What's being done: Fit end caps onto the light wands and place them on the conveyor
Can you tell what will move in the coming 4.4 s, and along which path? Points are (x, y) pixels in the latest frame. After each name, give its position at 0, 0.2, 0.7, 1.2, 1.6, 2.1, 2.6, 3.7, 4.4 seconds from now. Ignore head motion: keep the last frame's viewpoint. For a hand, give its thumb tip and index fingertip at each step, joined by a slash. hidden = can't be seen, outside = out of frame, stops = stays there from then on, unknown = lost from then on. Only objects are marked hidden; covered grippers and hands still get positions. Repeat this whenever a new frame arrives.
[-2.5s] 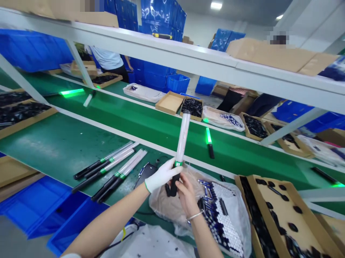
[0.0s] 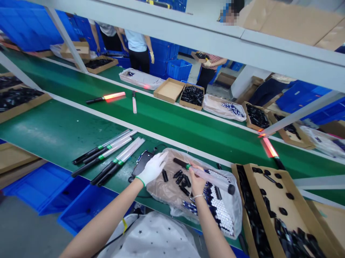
light wand with clear tube, green ring and black handle: (199, 173) (202, 172) (205, 159) (194, 177) (207, 168) (208, 163) (177, 143) (164, 140) (165, 142)
left hand: (165, 161)/(168, 152) (166, 162)/(170, 156) (179, 174)/(184, 163) (167, 161)/(168, 151) (163, 162)/(165, 154) (172, 167)/(177, 159) (168, 165)/(167, 152) (155, 163)/(158, 153) (160, 162)/(158, 153)
right hand: (190, 168)/(192, 168) (195, 166)/(197, 165) (210, 155)/(206, 155) (189, 174)/(192, 171) (201, 163)/(202, 163) (207, 158)/(208, 160) (178, 166)/(175, 163) (165, 177)/(158, 172) (181, 167)/(178, 163)

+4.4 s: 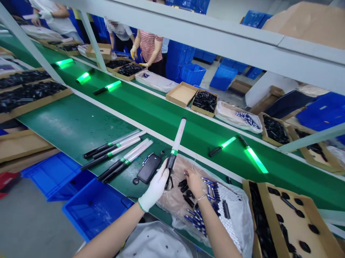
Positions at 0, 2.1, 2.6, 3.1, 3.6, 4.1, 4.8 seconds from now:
light wand with clear tube, green ring and black handle: (176, 148) (197, 158) (222, 174) (263, 201) (239, 182) (213, 171) (210, 176)
left hand: (169, 169)/(167, 158) (182, 171)/(184, 168) unknown
right hand: (188, 175)/(185, 170) (198, 181)/(194, 175) (216, 196)/(212, 195) (216, 202)/(223, 200) (224, 221)/(221, 212) (208, 200)/(202, 197) (206, 182)/(202, 175)

